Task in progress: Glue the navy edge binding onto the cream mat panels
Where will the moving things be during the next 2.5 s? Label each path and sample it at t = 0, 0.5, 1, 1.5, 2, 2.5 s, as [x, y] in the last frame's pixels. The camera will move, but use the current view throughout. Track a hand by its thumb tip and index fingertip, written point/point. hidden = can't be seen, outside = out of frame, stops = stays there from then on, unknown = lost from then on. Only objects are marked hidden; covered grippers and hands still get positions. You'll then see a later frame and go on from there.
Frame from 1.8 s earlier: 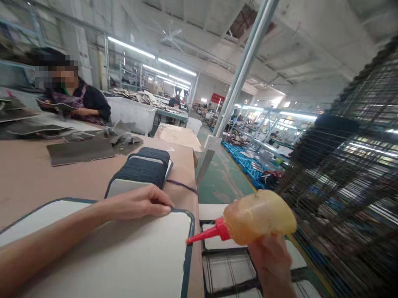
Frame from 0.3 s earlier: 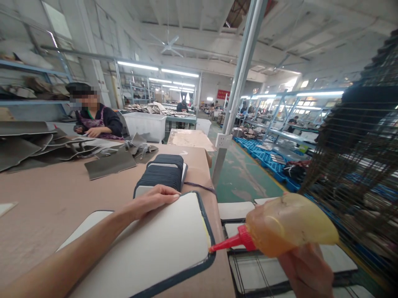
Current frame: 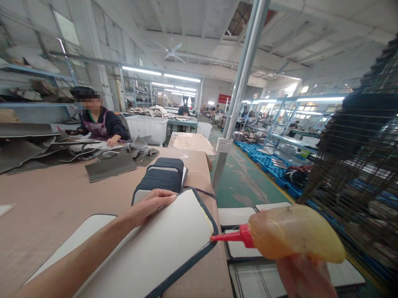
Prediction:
glue squeeze bottle with red nozzle: [291, 233] [287, 229] [274, 226] [262, 227] [257, 231] [259, 237]
cream mat panel with navy binding: [155, 251] [163, 244] [170, 242] [161, 245] [156, 248] [156, 249]
left hand: [182, 199]/[181, 205] [184, 197]/[179, 200] [182, 199]/[177, 199] [175, 195]/[166, 198] [170, 191]/[161, 193] [172, 183]/[163, 187]
right hand: [295, 244]/[300, 218] [285, 237]/[295, 216] [279, 233]/[285, 209] [265, 237]/[274, 211] [260, 243]/[259, 224] [264, 256]/[262, 232]

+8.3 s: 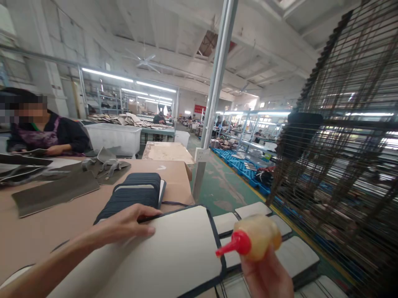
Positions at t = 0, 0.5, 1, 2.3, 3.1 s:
glue squeeze bottle with red nozzle: [255, 237] [255, 217] [258, 221] [267, 245] [272, 247]
cream mat panel with navy binding: [149, 259] hidden hidden outside [130, 273]
right hand: [269, 241]/[258, 230] [266, 221]/[263, 201] [270, 227]/[260, 201] [279, 253]/[257, 225] [276, 253]/[282, 242]

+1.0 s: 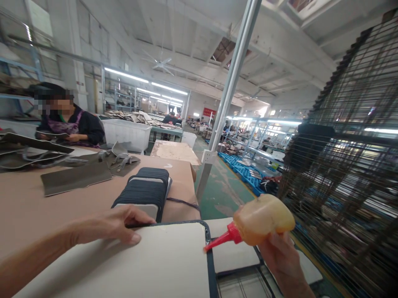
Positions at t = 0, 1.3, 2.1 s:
glue squeeze bottle with red nozzle: [260, 220] [267, 242] [271, 245]
cream mat panel with navy binding: hidden [125, 266] [143, 250]
right hand: [271, 226]/[263, 203] [278, 250]/[259, 225] [275, 249]/[281, 242]

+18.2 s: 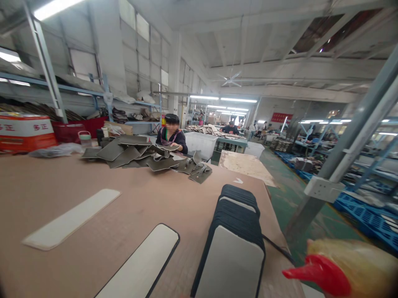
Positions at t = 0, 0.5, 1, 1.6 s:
glue squeeze bottle with red nozzle: hidden [267, 223] [249, 218] [252, 223]

